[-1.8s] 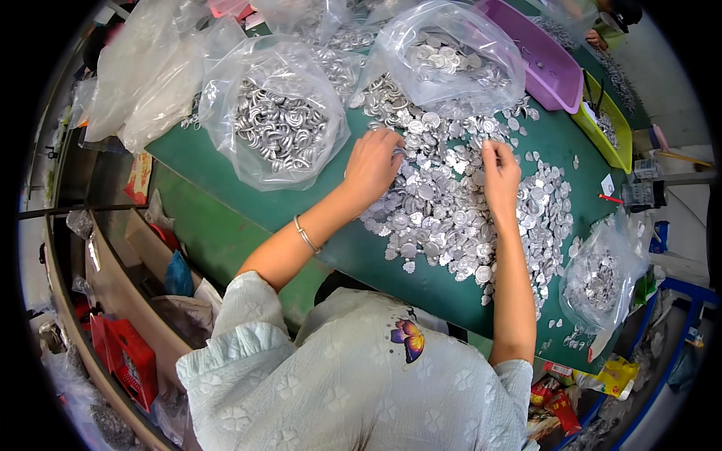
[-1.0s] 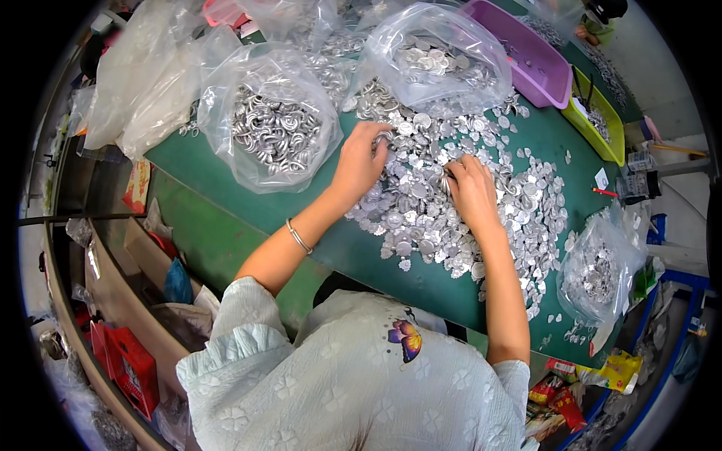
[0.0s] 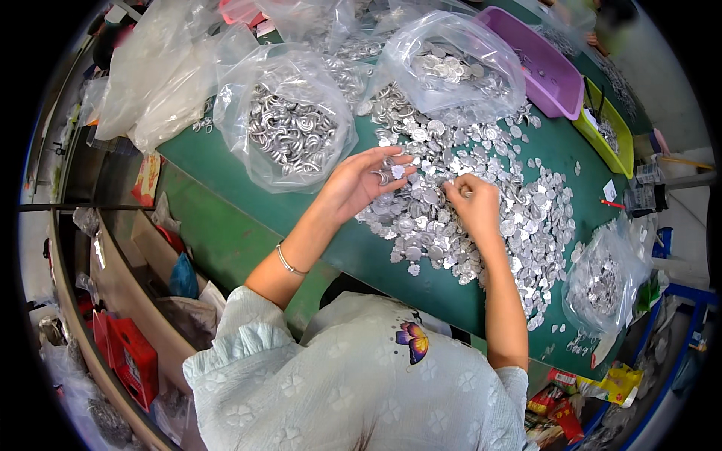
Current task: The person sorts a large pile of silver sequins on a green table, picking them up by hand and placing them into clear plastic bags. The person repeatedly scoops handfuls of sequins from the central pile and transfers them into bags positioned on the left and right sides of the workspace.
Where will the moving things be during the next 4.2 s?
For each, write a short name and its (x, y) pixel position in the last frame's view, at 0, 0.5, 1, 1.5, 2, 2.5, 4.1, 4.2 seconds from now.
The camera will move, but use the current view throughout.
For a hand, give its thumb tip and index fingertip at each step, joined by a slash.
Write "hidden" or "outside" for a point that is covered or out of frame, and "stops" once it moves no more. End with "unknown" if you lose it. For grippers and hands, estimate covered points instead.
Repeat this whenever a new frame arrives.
handful of silver metal rings: (389, 170) (390, 165) (385, 175) (375, 172) (364, 172) (367, 174) (434, 219) (437, 218)
left hand: (382, 155)/(400, 149) (388, 157)/(399, 156) (389, 182)/(386, 168) (385, 171)/(382, 166) (356, 159)/(372, 156) (374, 180)/(366, 169) (432, 202)/(446, 197) (442, 209)/(449, 194)
right hand: (444, 186)/(455, 191) (471, 180)/(465, 174) (400, 185)/(412, 188) (441, 169)/(436, 169) (409, 170)/(414, 169) (392, 166)/(394, 154) (466, 219)/(463, 196) (457, 211)/(446, 187)

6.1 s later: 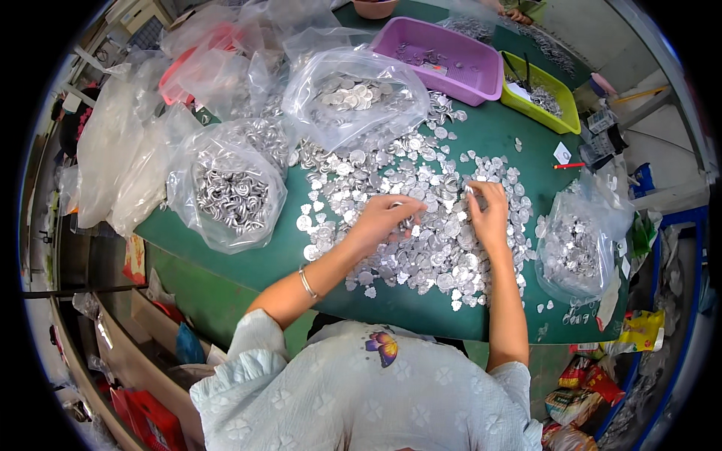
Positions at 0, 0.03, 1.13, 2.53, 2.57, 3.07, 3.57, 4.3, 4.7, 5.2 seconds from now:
handful of silver metal rings: (404, 219) (404, 210) (402, 186) (350, 216) (337, 211) hidden hidden hidden hidden hidden
left hand: (418, 204)/(423, 209) (422, 204)/(426, 205) (406, 161)/(413, 170) (337, 191)/(353, 192) (320, 188)/(336, 188) (227, 166)/(211, 159) (367, 228)/(367, 195) unknown
right hand: (472, 195)/(471, 184) (475, 193)/(474, 182) (465, 174)/(460, 173) (407, 245)/(408, 222) (406, 246)/(407, 224) (400, 248)/(398, 233) (395, 281)/(398, 247) (403, 276)/(407, 247) (409, 259)/(411, 246) (391, 217)/(387, 212)

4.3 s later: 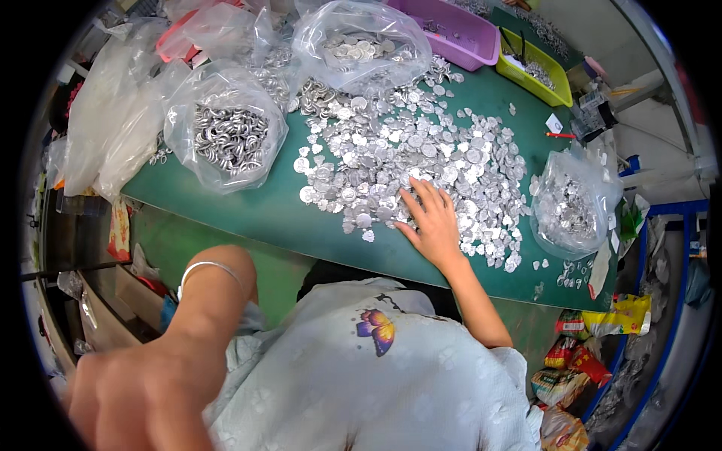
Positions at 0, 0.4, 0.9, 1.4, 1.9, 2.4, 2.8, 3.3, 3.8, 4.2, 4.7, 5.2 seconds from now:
handful of silver metal rings: hidden hidden hidden (341, 166) (341, 166) (383, 181) (384, 183) (384, 185) (389, 206) (354, 195) hidden hidden
right hand: (399, 224)/(404, 193) (406, 204)/(409, 191) (387, 164)/(384, 158) (429, 168)/(421, 157) (397, 179)/(394, 169) (418, 195)/(416, 195) (399, 207)/(410, 204) (456, 187)/(452, 190) (413, 195)/(410, 183) (408, 200)/(404, 189) (430, 204)/(429, 195) (442, 235)/(466, 208)

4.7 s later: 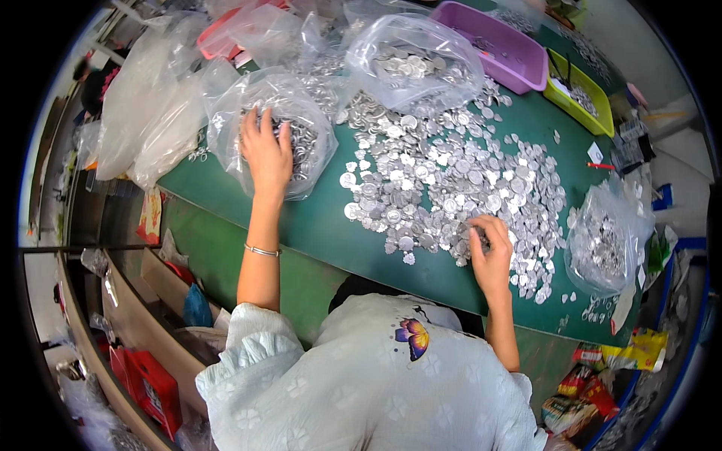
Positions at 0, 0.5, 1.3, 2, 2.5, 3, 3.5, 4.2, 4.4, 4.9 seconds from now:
handful of silver sequins: hidden hidden hidden hidden hidden hidden hidden (508, 226) (502, 225) (435, 249)
left hand: (285, 125)/(272, 111) (430, 249)/(440, 221) (425, 239)/(430, 213) (418, 237)/(426, 214) (430, 230)/(435, 207) (444, 220)/(453, 201) (430, 206)/(436, 196) (434, 212)/(434, 198) (435, 198)/(431, 194) (431, 225)/(451, 229)
right hand: (473, 232)/(473, 224) (480, 263)/(506, 239) (513, 263)/(527, 252) (483, 245)/(490, 231) (520, 232)/(519, 232) (477, 210)/(481, 197) (506, 204)/(509, 192) (516, 200)/(506, 214) (508, 203)/(499, 212) (435, 243)/(435, 230)

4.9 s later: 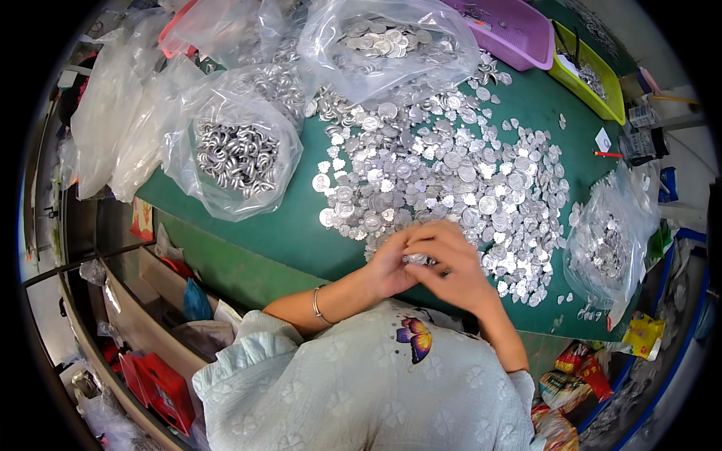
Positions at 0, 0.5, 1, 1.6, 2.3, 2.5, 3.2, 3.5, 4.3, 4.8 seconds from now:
handful of silver sequins: (419, 259) (377, 259) (329, 219) (334, 201) (324, 210) (321, 216) (331, 217) (332, 214) (329, 215) (343, 212)
small bunch of silver sequins: hidden hidden hidden hidden hidden hidden (403, 197) hidden hidden (421, 196)
left hand: (416, 228)/(438, 233) (384, 233)/(397, 243) (349, 218)/(342, 196) (345, 196)/(340, 186) (306, 191)/(321, 193) (305, 189)/(321, 194) (339, 220)/(333, 197) (341, 221)/(334, 198) (337, 214)/(333, 196) (352, 213)/(344, 201)
right hand: (418, 257)/(417, 244) (406, 184)/(409, 168) (427, 216)/(424, 206) (379, 232)/(380, 220) (386, 181)/(395, 170) (378, 177)/(392, 169) (374, 206)/(375, 186) (357, 219)/(363, 199) (380, 194)/(383, 191) (401, 190)/(403, 182)

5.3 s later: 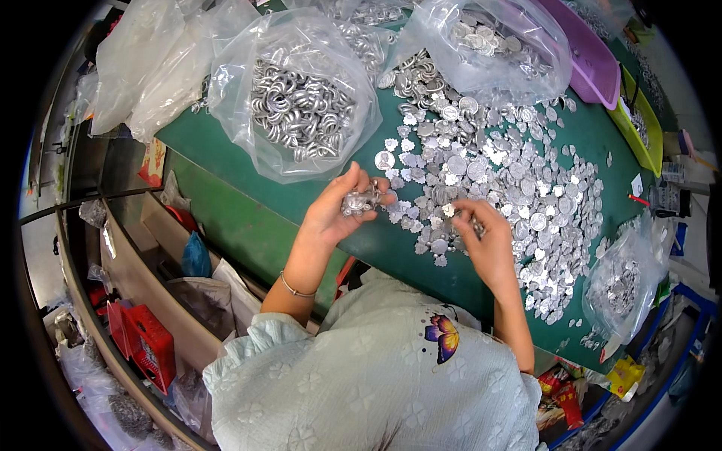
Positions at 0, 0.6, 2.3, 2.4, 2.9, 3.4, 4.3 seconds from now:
handful of silver sequins: (361, 202) (400, 222) (428, 259) (431, 247) (420, 242) (409, 236) (529, 293)
small bunch of silver sequins: (476, 224) hidden (486, 253) (491, 252) (498, 261) (528, 278) (555, 295)
left hand: (351, 165)/(372, 177) (417, 232)/(427, 213) (425, 231)/(440, 233) (431, 221)/(446, 222) (426, 250)/(428, 233) (416, 245)/(413, 224) (535, 252)/(540, 270)
right hand: (458, 218)/(457, 202) (442, 256)/(448, 240) (479, 241)/(482, 238) (482, 239)/(483, 233) (484, 254)/(493, 242) (546, 257)/(531, 255) (551, 285)/(559, 274)

